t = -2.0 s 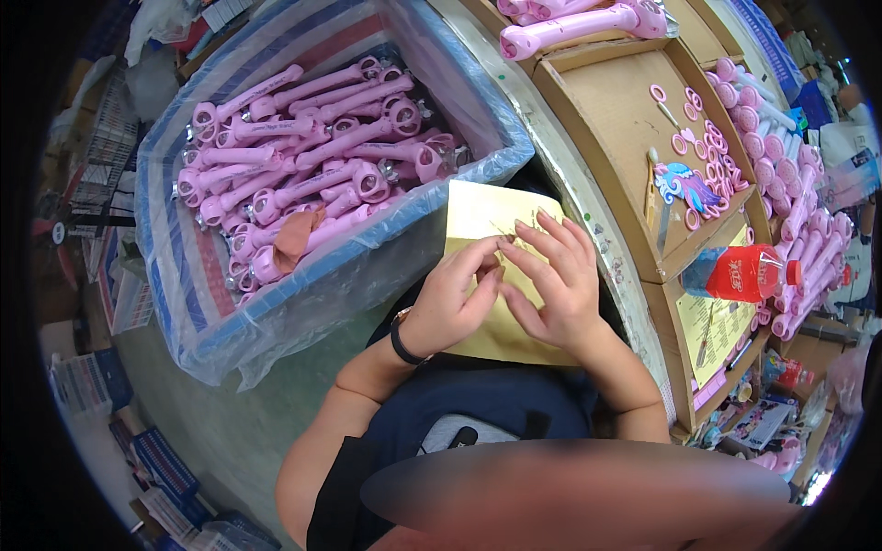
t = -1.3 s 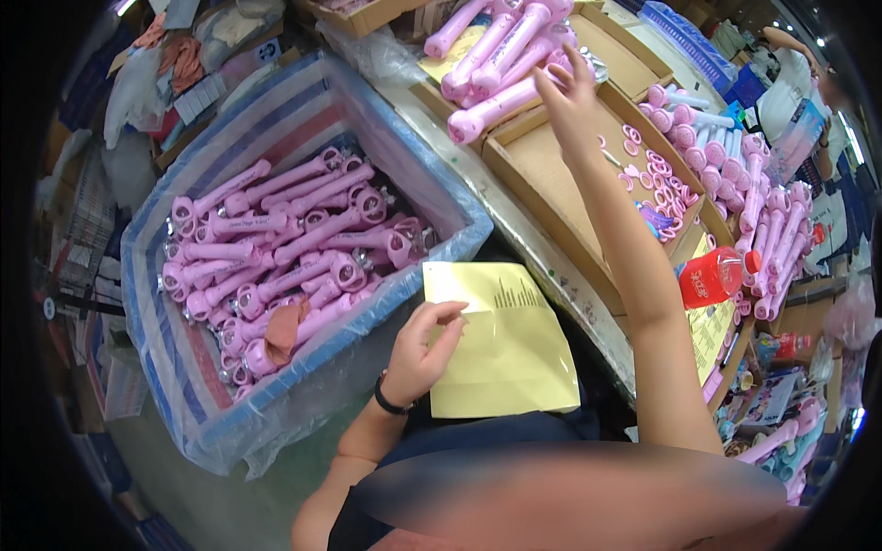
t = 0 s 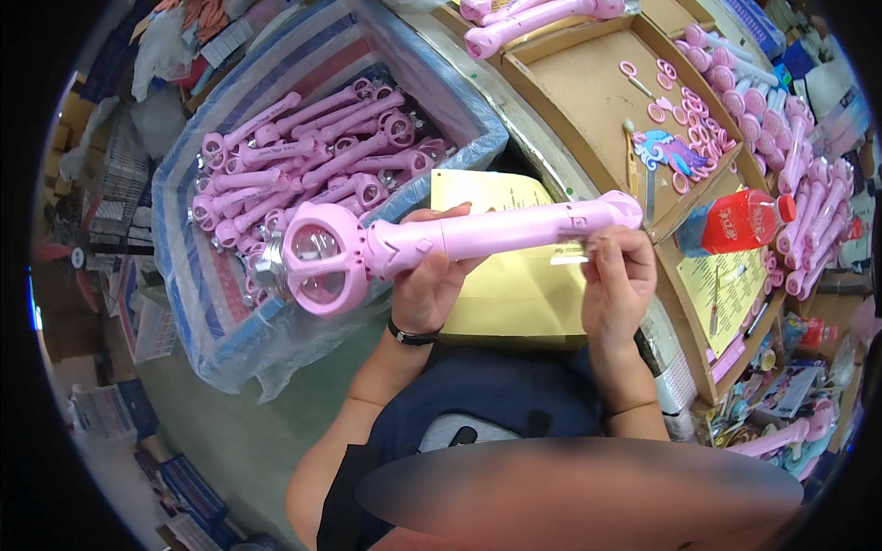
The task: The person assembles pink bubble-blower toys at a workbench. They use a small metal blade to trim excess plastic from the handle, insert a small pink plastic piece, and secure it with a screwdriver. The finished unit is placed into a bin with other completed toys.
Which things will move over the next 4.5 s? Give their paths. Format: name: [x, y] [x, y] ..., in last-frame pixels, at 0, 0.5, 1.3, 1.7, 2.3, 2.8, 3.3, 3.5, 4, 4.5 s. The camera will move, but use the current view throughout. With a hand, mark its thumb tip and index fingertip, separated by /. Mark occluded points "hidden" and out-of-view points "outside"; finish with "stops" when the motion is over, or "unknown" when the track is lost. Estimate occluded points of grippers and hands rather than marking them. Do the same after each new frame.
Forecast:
pink bubble wand: [455, 238] [476, 241] [479, 238] [481, 236] [488, 251] [488, 68] [465, 126] [486, 129] [564, 193] [847, 198]
clear printed label: [569, 252] [538, 242] [535, 240] [535, 237] [530, 241] [505, 153] [499, 212] [505, 216] [529, 279] hidden
left hand: [437, 254]/[434, 208] [457, 265]/[451, 215] unknown
right hand: [602, 248]/[608, 243] [566, 242]/[570, 238] [558, 239]/[566, 236] [555, 241]/[564, 234] [581, 224]/[632, 195] [501, 250]/[534, 205] [494, 330]/[481, 289] [495, 320]/[496, 271] [530, 367]/[514, 324] [825, 224]/[817, 222]

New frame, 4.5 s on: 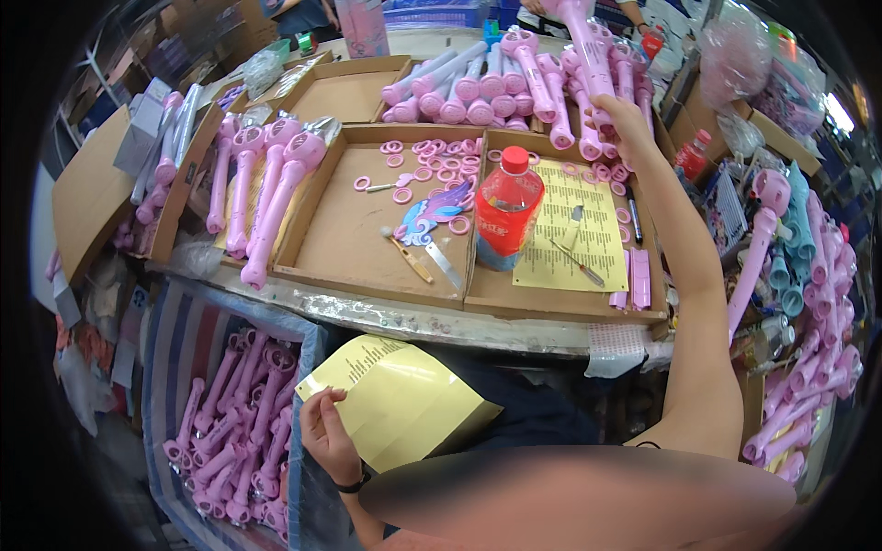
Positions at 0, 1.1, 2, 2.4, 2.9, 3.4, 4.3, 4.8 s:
pink bubble wand: [280, 201] [280, 201] [280, 201] [280, 201] [280, 201] [280, 201] [293, 201] [325, 420]
clear printed label: hidden hidden hidden [370, 351] [355, 364] [365, 409] [345, 427] hidden
left hand: [326, 403]/[330, 393] [345, 417]/[339, 399] [357, 413]/[350, 395] [358, 413]/[348, 395] [361, 429]/[342, 409] [363, 430]/[362, 408] [340, 436]/[336, 427] [299, 450]/[309, 394]
right hand: [592, 98]/[590, 103] [452, 319]/[432, 299] [366, 371]/[367, 361] [367, 344]/[372, 344] [352, 358]/[347, 350] [348, 402]/[335, 387] [277, 198]/[323, 147] [420, 387]/[345, 369]

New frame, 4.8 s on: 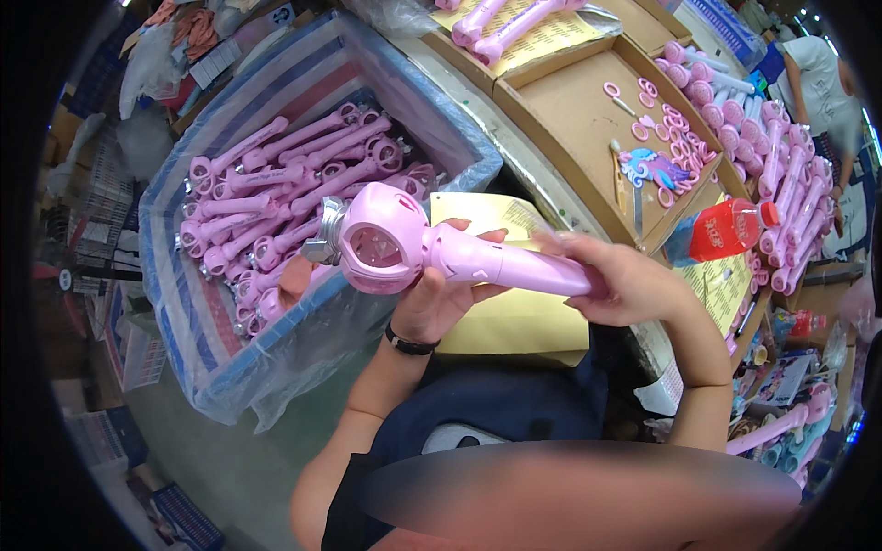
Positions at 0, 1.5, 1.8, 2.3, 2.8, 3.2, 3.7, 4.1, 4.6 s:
pink bubble wand: [469, 258] [494, 248] [499, 250] [451, 145] [481, 146] [497, 164] [488, 218] [490, 227] [840, 244]
clear printed label: hidden [549, 245] [548, 241] [504, 226] [500, 240] [511, 246] [508, 290] [511, 299] hidden
left hand: [424, 270]/[470, 220] [413, 267]/[447, 229] [414, 279]/[449, 230] [361, 139]/[397, 98] [448, 149]/[516, 133] [472, 208]/[527, 216] [499, 202]/[495, 167] [351, 146]/[451, 75] [415, 172]/[443, 163]
right hand: [580, 299]/[548, 231] [569, 245]/[578, 243] [557, 245]/[582, 234] [529, 286]/[535, 228] [503, 332]/[485, 279] [506, 324]/[502, 271] [504, 346]/[503, 299] [527, 368]/[521, 315] [822, 251]/[814, 249]

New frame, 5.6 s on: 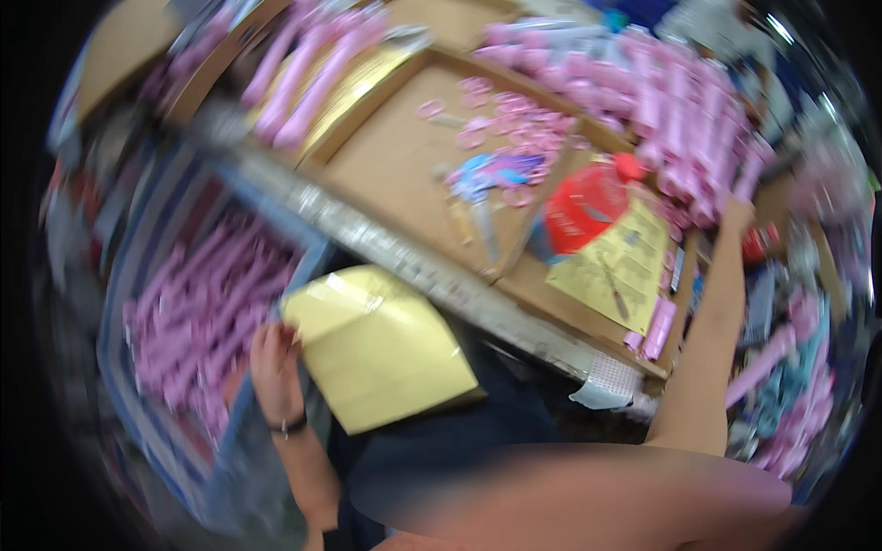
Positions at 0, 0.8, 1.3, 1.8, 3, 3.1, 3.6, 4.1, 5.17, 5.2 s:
pink bubble wand: [751, 171] [695, 197] stops
left hand: [270, 334]/[277, 323] [337, 341]/[333, 321] [334, 344]/[327, 324] stops
right hand: [727, 188]/[737, 206] [382, 310]/[375, 279] [388, 301]/[389, 291] [389, 294]/[399, 287] [384, 301]/[396, 297] [383, 302]/[395, 298] [388, 299]/[395, 295] [387, 298]/[397, 293] [396, 308]/[395, 302] [396, 308]/[395, 303]

